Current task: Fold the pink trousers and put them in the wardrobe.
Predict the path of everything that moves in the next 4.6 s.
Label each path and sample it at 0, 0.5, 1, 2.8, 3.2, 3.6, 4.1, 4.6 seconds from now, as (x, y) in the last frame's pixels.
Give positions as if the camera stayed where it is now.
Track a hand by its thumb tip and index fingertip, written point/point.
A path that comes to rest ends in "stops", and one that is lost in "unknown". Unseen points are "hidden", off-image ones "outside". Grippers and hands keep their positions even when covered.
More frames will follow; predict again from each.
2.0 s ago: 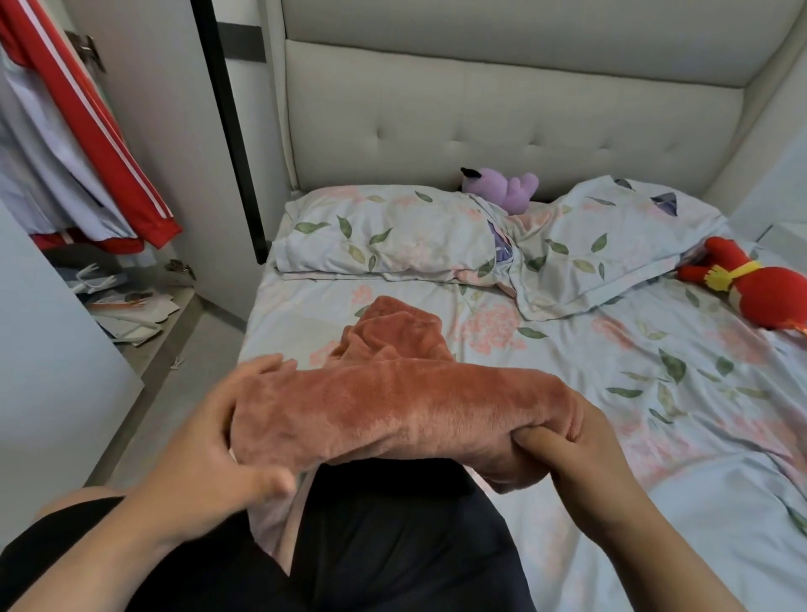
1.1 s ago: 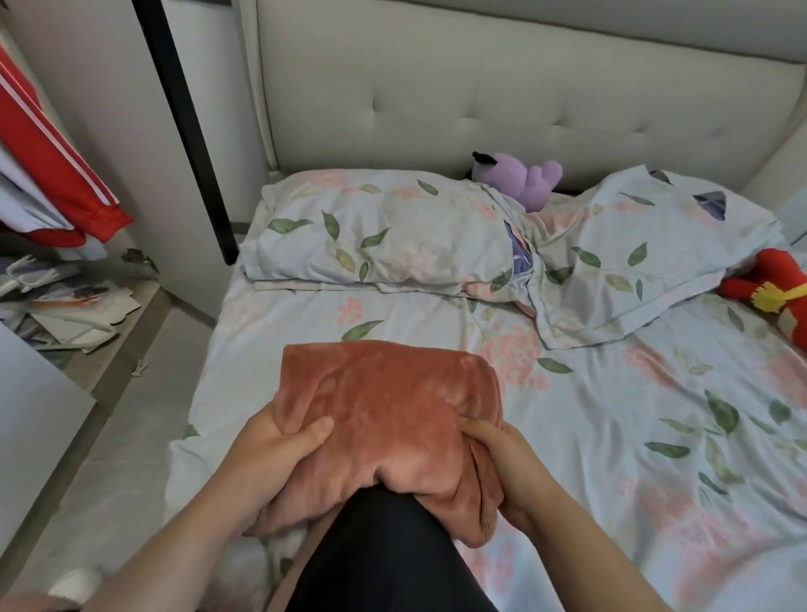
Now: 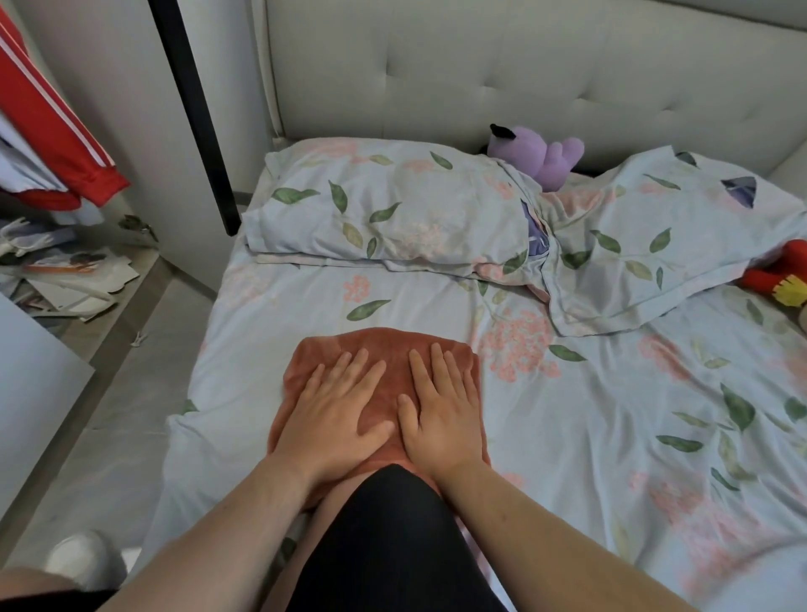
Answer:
pink fleece trousers: (388, 397) (388, 397) (374, 403) hidden hidden (40, 448) (180, 374) (164, 296)
left hand: (390, 418)/(381, 353) (379, 413)/(375, 356) (316, 430)/(266, 408) unknown
right hand: (405, 394)/(414, 349) (400, 394)/(411, 352) (425, 380)/(438, 395) unknown

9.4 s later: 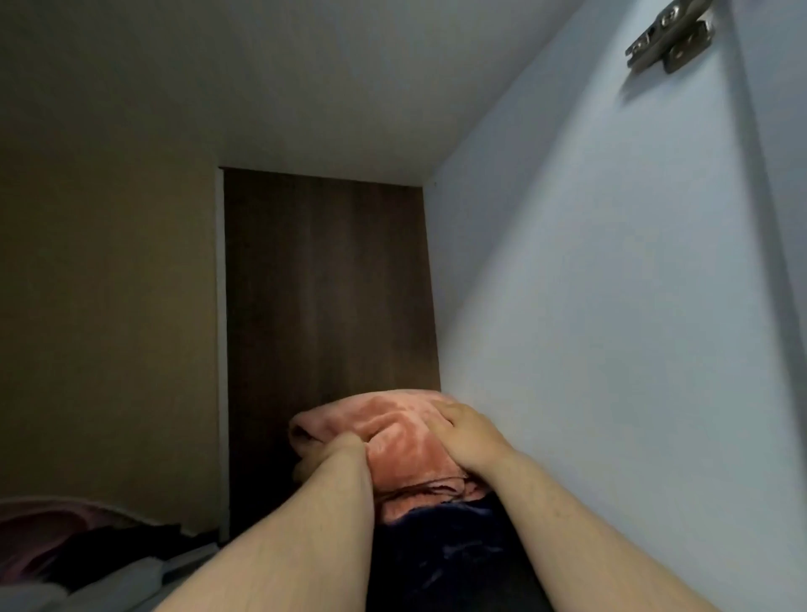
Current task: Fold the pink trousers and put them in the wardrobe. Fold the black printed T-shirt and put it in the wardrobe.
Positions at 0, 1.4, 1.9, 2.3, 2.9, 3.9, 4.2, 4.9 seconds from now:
pink fleece trousers: (393, 444) (400, 473) (395, 451) (377, 440) (388, 460) (388, 460) (388, 460) hidden
left hand: (330, 415)/(304, 431) (375, 453)/(352, 453) (376, 446)/(364, 441) (453, 471)/(437, 439) (531, 571)/(533, 533) outside unknown
right hand: (422, 410)/(421, 403) (416, 440)/(420, 442) (429, 433)/(444, 417) (533, 444)/(524, 410) (688, 574)/(657, 518) outside unknown

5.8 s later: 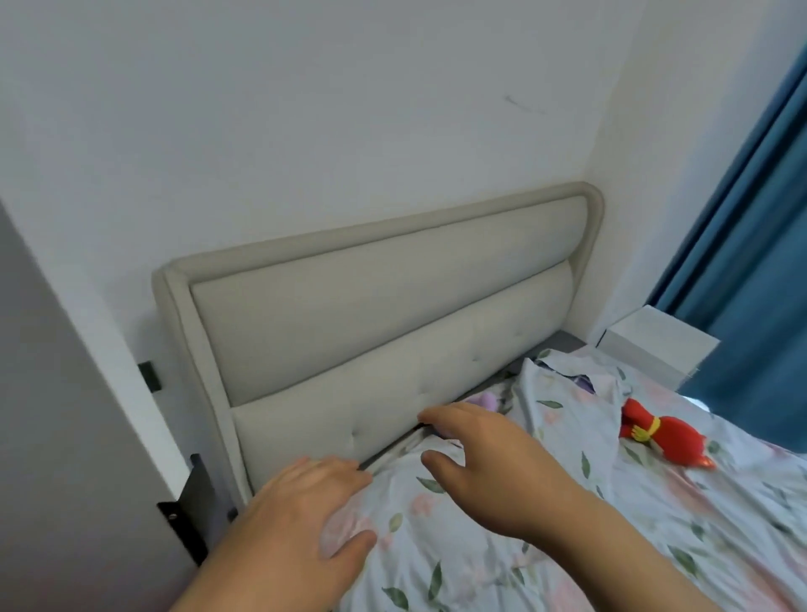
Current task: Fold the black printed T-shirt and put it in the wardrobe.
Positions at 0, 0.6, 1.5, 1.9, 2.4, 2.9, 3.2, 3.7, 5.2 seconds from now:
left hand: (379, 556)/(384, 498) (471, 536)/(482, 503) outside unknown
right hand: (421, 445)/(412, 409) (592, 545)/(591, 500) unknown

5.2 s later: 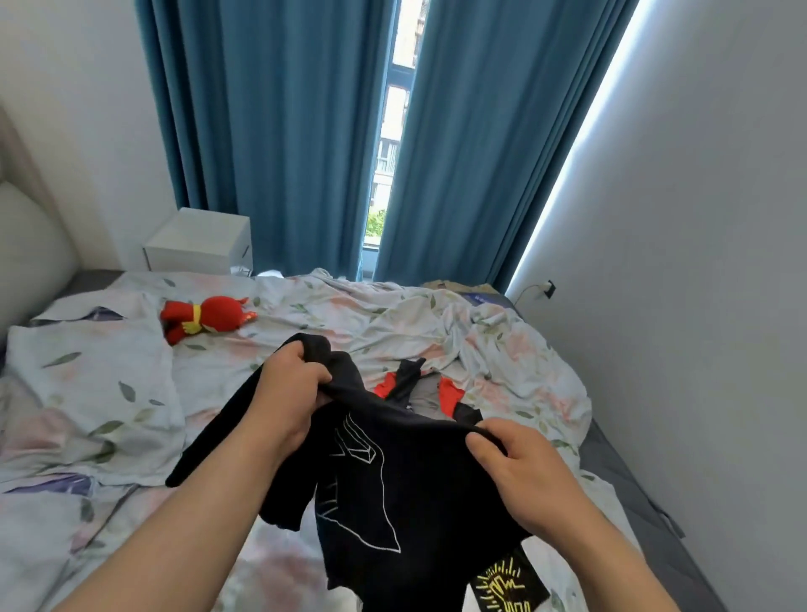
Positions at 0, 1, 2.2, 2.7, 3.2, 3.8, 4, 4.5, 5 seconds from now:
black printed T-shirt: (385, 486) (291, 350) (316, 250) (253, 256) (362, 255) (281, 290) (293, 258) (334, 272) (283, 320)
left hand: (327, 381)/(334, 359) (232, 164)/(275, 172) outside outside (186, 275)/(190, 278) outside outside (230, 269)/(244, 282) (247, 126)/(286, 100)
right hand: (467, 431)/(473, 460) (330, 236)/(356, 250) outside outside/(269, 17) outside (275, 24)/(259, 56) outside outside/(301, 5) (291, 120)/(284, 106)

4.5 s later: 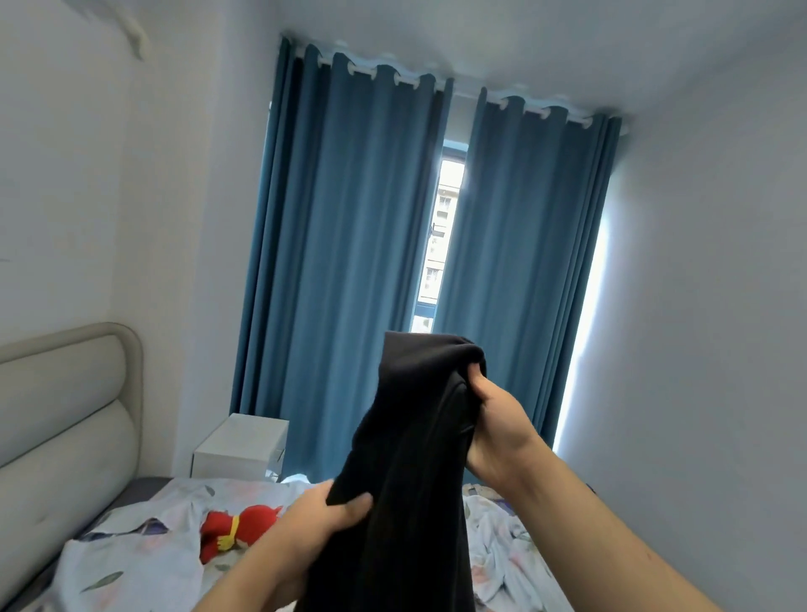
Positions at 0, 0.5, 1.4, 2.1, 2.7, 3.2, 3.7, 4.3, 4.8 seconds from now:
black printed T-shirt: (403, 486) (372, 527) (429, 487) (516, 521) (491, 554) (397, 577) (360, 547) (430, 520) (474, 500)
left hand: (387, 495)/(381, 501) (407, 422)/(429, 415) (324, 390)/(323, 400) (428, 549)/(436, 538) outside/(427, 590) (303, 482)/(311, 468) (267, 388)/(247, 398) (299, 376)/(272, 378) (323, 330)/(317, 337)
right hand: (468, 361)/(426, 367) (427, 420)/(417, 407) (457, 376)/(452, 377) (511, 357)/(490, 391) (504, 385)/(488, 383) (528, 438)/(501, 418) (545, 427)/(529, 433) (576, 384)/(595, 402) (627, 363)/(628, 373)

